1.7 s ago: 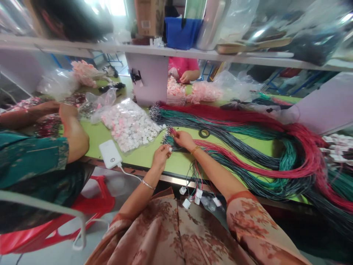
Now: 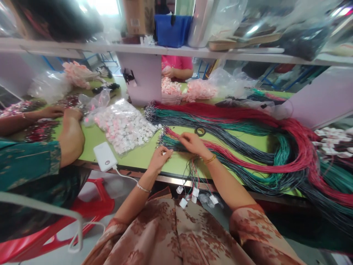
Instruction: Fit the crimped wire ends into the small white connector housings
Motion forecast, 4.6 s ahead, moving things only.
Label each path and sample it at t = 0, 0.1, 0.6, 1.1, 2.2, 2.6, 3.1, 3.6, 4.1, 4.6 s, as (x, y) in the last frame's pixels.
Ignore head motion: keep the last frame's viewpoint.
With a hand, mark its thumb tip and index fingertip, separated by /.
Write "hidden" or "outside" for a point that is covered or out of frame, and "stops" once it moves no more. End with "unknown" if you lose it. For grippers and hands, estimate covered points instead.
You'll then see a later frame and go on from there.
black tape roll: (200, 132) (195, 130) (190, 132) (178, 152) (181, 147) (176, 146) (177, 146) (179, 155) (183, 167) (181, 169)
left hand: (173, 151)/(168, 154) (176, 157)/(171, 157) (175, 151)/(173, 155) (174, 149)/(177, 150) (176, 156)/(177, 159) (173, 157)/(174, 159) (174, 158)/(175, 160) (171, 155)/(171, 157) (174, 159)/(174, 155) (177, 158)/(175, 163)
right hand: (181, 139)/(181, 142) (192, 133)/(191, 134) (194, 135)/(193, 136) (181, 158)/(184, 158) (175, 148)/(179, 149) (174, 147)/(178, 140) (178, 147)/(180, 142) (180, 150)/(181, 148) (177, 160)/(179, 163) (178, 161)/(182, 166)

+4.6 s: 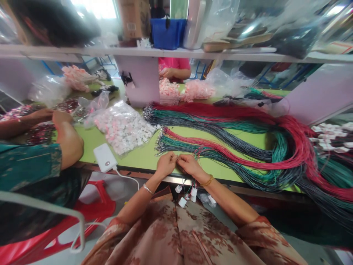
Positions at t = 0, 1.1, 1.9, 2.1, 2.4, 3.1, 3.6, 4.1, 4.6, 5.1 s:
black tape roll: (181, 169) (200, 132) stops
small white connector housing: hidden hidden hidden hidden hidden (145, 137) (147, 140) (159, 142) (164, 145) (166, 147)
left hand: (176, 158)/(175, 162) (196, 179)/(196, 178) (178, 156)/(176, 153) (149, 132)/(142, 126) (146, 127)/(141, 122) (147, 139)/(149, 132) (150, 141)/(150, 139) (158, 141)/(159, 139) (165, 143)/(165, 142) (165, 145)/(166, 144)
right hand: (177, 161)/(182, 166) (175, 149)/(177, 147) (175, 147)/(176, 144) (176, 147)/(177, 144) (178, 151)/(178, 151) (179, 150)/(179, 151) (175, 146)/(177, 148) (167, 144)/(169, 146) (169, 146)/(171, 149) (168, 147)/(172, 151)

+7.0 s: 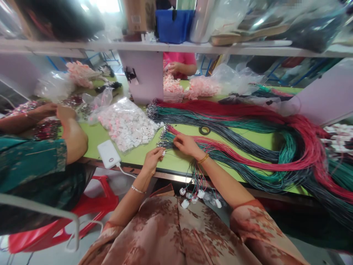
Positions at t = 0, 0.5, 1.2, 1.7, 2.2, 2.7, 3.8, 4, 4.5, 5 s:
small white connector housing: (164, 152) (164, 153) (164, 148) (167, 148) (169, 148) (170, 148) (167, 148) (167, 148) (169, 150) (173, 164)
left hand: (165, 151)/(165, 150) (165, 151)/(166, 149) (163, 147)/(163, 146) (166, 148)/(164, 147) (169, 146)/(167, 146) (169, 145)/(168, 146) (166, 145)/(166, 145) (167, 145)/(167, 145) (170, 148)/(170, 147) (202, 202)/(206, 198)
right hand: (174, 144)/(173, 145) (175, 140)/(175, 142) (171, 147)/(173, 149) (171, 149)/(173, 152) (172, 149)/(173, 152) (174, 133)/(174, 135) (173, 146)/(176, 149) (173, 146)/(176, 149) (172, 149)/(175, 153) (172, 149)/(172, 149)

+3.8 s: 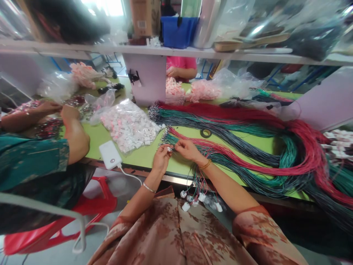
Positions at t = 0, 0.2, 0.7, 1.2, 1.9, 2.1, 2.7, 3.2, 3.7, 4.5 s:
small white connector housing: (169, 149) (169, 149) (171, 151) (175, 166) (183, 194) stops
small white connector housing: hidden hidden hidden hidden (146, 138) (150, 138) (163, 144) (164, 145) (166, 148) (166, 150)
left hand: (168, 147)/(168, 146) (169, 147)/(169, 147) (172, 149)/(172, 149) (204, 205)/(208, 202) (148, 140)/(149, 137) (153, 139)/(151, 137) (162, 145)/(161, 143) (163, 146)/(161, 143) (168, 150)/(165, 147) (166, 149)/(164, 148)
right hand: (176, 148)/(178, 151) (175, 148)/(178, 151) (174, 151)/(177, 155) (174, 151)/(173, 151) (169, 147)/(169, 148) (166, 145)/(166, 147) (170, 148)/(171, 150) (171, 149)/(172, 150) (170, 151)/(172, 155) (173, 135)/(174, 137)

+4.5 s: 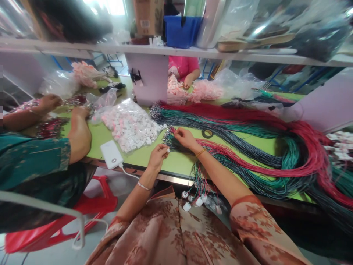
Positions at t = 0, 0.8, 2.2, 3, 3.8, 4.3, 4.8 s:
small white connector housing: (168, 150) (168, 147) (171, 147) (173, 148) (179, 173) (185, 195) (185, 195)
left hand: (168, 149)/(166, 148) (168, 146)/(166, 145) (171, 145)/(169, 143) (173, 146)/(172, 145) (209, 206)/(211, 198) (150, 146)/(153, 144) (158, 141)/(158, 140)
right hand: (175, 135)/(176, 137) (174, 146)/(177, 150) (177, 134)/(179, 136) (175, 148)/(177, 150) (176, 151)/(175, 152) (179, 148)/(181, 151) (174, 145)/(176, 147)

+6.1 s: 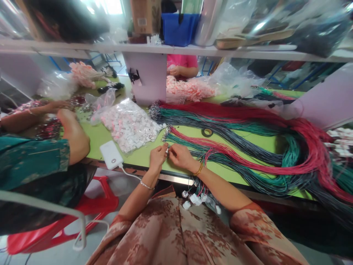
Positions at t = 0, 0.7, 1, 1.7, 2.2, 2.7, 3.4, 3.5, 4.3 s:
left hand: (166, 143)/(165, 154) (167, 149)/(167, 150) (167, 149)/(166, 146) (168, 146)/(166, 145) (170, 145)/(168, 144) stops
right hand: (170, 153)/(170, 155) (177, 144)/(176, 145) (169, 141)/(170, 143) (174, 147)/(178, 150) (173, 147)/(175, 150) (178, 136)/(179, 140) (180, 130)/(180, 132) (174, 131)/(175, 133) (174, 146)/(178, 150)

